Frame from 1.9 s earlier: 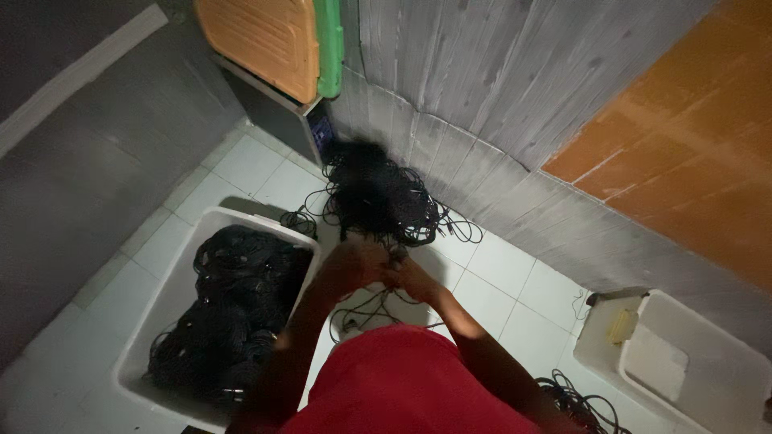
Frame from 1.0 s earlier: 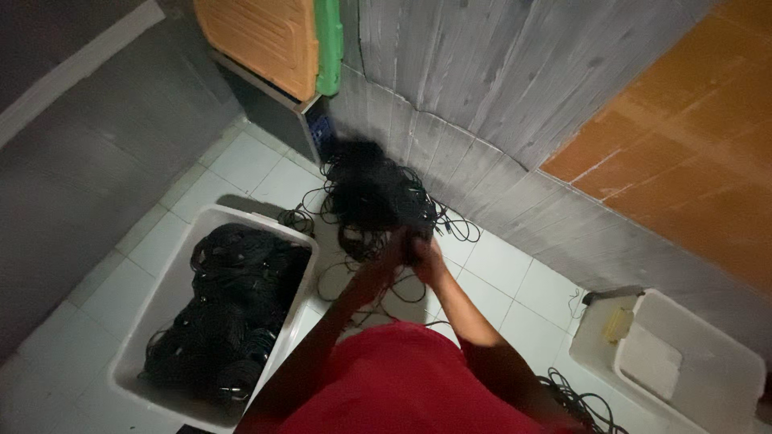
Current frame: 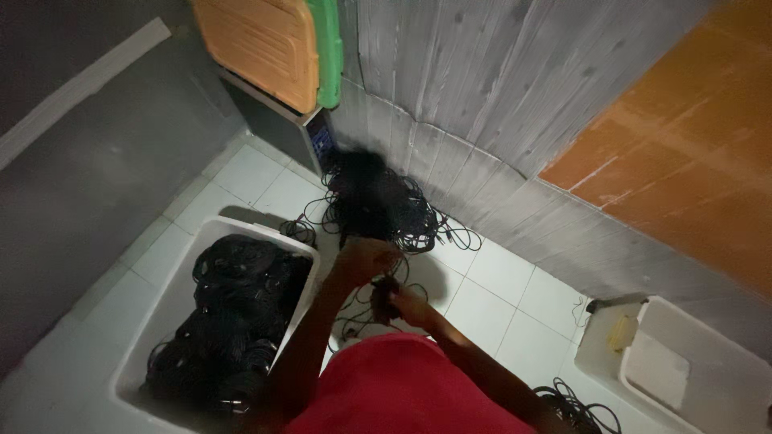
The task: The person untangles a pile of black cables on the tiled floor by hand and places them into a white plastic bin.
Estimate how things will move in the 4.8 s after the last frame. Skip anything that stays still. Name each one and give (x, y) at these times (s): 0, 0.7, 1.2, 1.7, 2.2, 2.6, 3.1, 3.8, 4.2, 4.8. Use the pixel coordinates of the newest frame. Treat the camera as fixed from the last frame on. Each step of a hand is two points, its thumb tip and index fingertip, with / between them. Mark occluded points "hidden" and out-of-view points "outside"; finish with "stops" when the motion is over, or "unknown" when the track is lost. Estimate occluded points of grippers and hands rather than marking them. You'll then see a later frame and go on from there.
black cable coil: (385, 299) (412, 250) (408, 243) (388, 294) (419, 250) (417, 227) (390, 279) (409, 250) (420, 228) (386, 287)
left hand: (397, 257)/(389, 257) (393, 282)/(391, 280) (398, 295)/(390, 293) (390, 250)/(385, 250) (389, 277)/(387, 280) (380, 305)/(381, 300) (388, 270)/(376, 267) (390, 286)/(389, 282) (389, 303)/(386, 300) (384, 256)/(376, 253)
right hand: (395, 293)/(376, 286) (407, 250)/(403, 236) (394, 253)/(393, 245) (392, 289)/(378, 291) (423, 244)/(405, 244) (401, 229)/(401, 231) (382, 275)/(380, 273) (402, 258)/(395, 240) (407, 231)/(403, 235) (389, 283)/(375, 289)

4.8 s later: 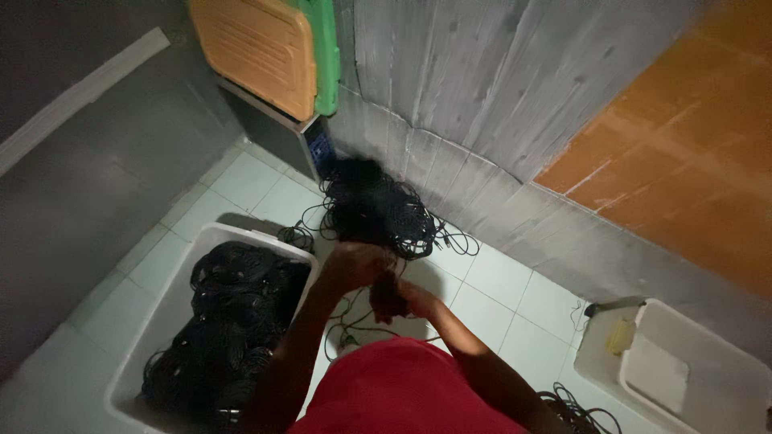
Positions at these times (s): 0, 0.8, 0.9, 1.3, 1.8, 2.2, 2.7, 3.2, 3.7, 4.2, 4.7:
black cable coil: (387, 294) (423, 248) (418, 236) (392, 267) (387, 304) (383, 301) (410, 272) (400, 262) (393, 311) (421, 272) (419, 241)
left hand: (385, 263)/(377, 261) (392, 306)/(395, 304) (394, 310)/(399, 302) (404, 307)/(397, 296) (395, 289)/(387, 276) (391, 272)/(383, 266) (386, 293)/(389, 296) (400, 307)/(391, 298) (375, 260)/(372, 250) (391, 308)/(395, 297) (386, 316)/(387, 308)
right hand: (390, 291)/(376, 297) (416, 253)/(407, 246) (401, 247)/(400, 242) (383, 276)/(381, 258) (387, 296)/(378, 309) (390, 311)/(383, 302) (407, 266)/(400, 253) (389, 276)/(388, 273) (396, 313)/(382, 315) (423, 271)/(406, 253) (403, 250)/(400, 249)

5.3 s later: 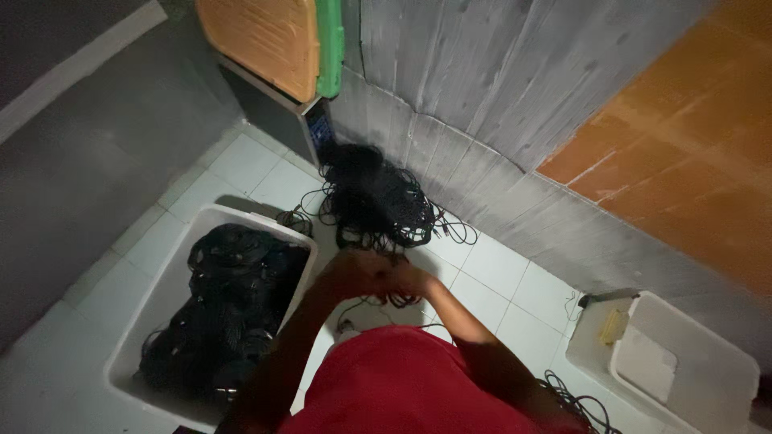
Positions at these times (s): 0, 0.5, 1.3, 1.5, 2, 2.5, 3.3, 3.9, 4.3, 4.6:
black cable coil: (392, 277) (390, 287) (385, 280) (384, 278) (376, 276) (379, 260) (408, 230) (398, 248) (387, 263) (383, 258)
left hand: (394, 280)/(388, 273) (386, 251)/(386, 253) (383, 269)/(385, 270) (383, 269)/(386, 269) (385, 260)/(391, 261) (370, 242)/(381, 246) (401, 292)/(398, 284) (395, 278)/(394, 270) (379, 240)/(379, 236) (375, 235)/(374, 233)
right hand: (377, 287)/(376, 277) (386, 280)/(370, 282) (387, 286)/(371, 286) (383, 289)/(370, 292) (370, 268)/(362, 275) (372, 280)/(368, 278) (391, 235)/(390, 240) (381, 261)/(389, 242) (388, 257)/(379, 261) (371, 278)/(372, 279)

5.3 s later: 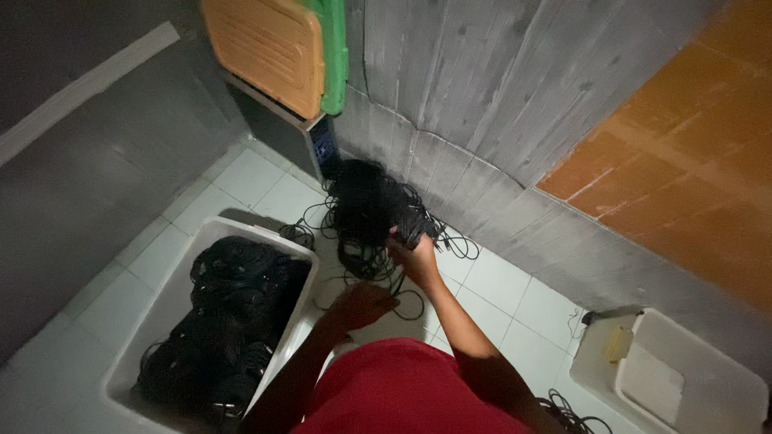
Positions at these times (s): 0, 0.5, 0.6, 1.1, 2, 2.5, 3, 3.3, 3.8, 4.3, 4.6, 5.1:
black cable coil: (413, 229) (388, 271) (384, 283) (384, 263) (396, 249) (382, 286) (404, 257) (415, 233) (405, 235) (380, 285) (380, 280) (419, 225)
left hand: (393, 303)/(386, 302) (384, 281)/(382, 271) (379, 268)/(377, 260) (379, 251)/(378, 251) (387, 290)/(377, 285) (376, 251)/(373, 244) (391, 272)/(390, 263) (389, 307)/(387, 300) (390, 292)/(382, 285) (379, 246)/(377, 242) (390, 250)/(387, 249) (393, 311)/(385, 307)
right hand: (390, 240)/(393, 235) (376, 277)/(376, 278) (386, 268)/(375, 276) (380, 277)/(378, 278) (382, 263)/(383, 248) (377, 301)/(378, 299) (392, 262)/(390, 260) (394, 247)/(398, 239) (378, 255)/(382, 238) (382, 282)/(374, 288) (388, 300)/(376, 283) (404, 239)/(405, 228)

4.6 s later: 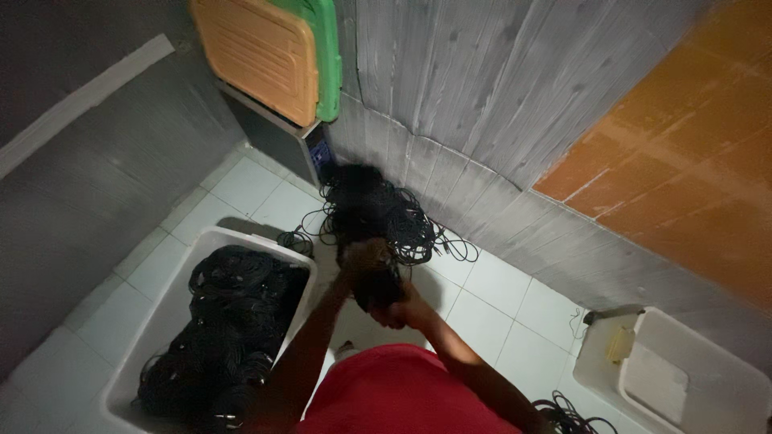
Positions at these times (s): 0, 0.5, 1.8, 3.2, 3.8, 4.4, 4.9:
black cable coil: (379, 287) (417, 232) (397, 265) (382, 293) (415, 246) (403, 283) (388, 288)
left hand: (388, 257)/(385, 257) (392, 318)/(384, 315) (404, 286)/(399, 290) (380, 251)/(380, 246) (391, 317)/(396, 308) (394, 292)/(385, 280) (387, 254)/(385, 255)
right hand: (387, 307)/(374, 290) (402, 246)/(403, 235) (397, 287)/(390, 262) (381, 315)/(380, 307) (399, 256)/(399, 254) (389, 285)/(388, 280) (392, 302)/(386, 287)

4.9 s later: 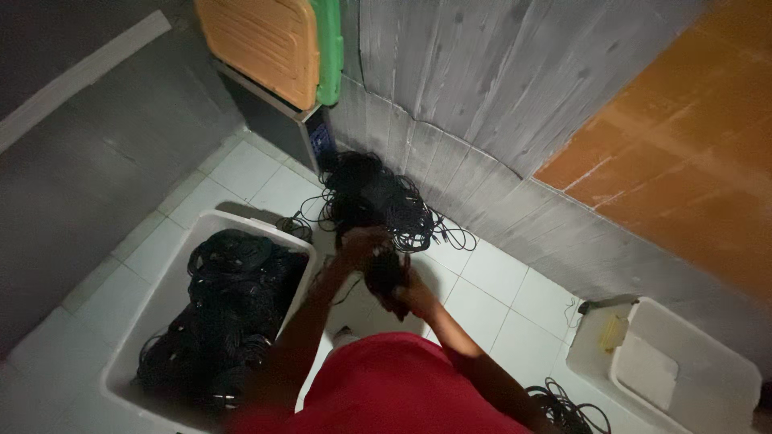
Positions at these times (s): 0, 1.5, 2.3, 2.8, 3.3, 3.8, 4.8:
black cable coil: (386, 276) (377, 308) (430, 259) (435, 332) (409, 287) (410, 263) (385, 329)
left hand: (385, 242)/(383, 243) (387, 236)/(384, 246) (420, 313)/(415, 311) (415, 272)/(410, 287) (411, 306)/(412, 316) (407, 342)/(414, 329) (371, 271)/(356, 284)
right hand: (390, 290)/(384, 275) (385, 331)/(370, 293) (404, 285)/(421, 276) (453, 329)/(427, 320) (422, 317)/(416, 303) (398, 285)/(396, 276) (390, 318)/(374, 316)

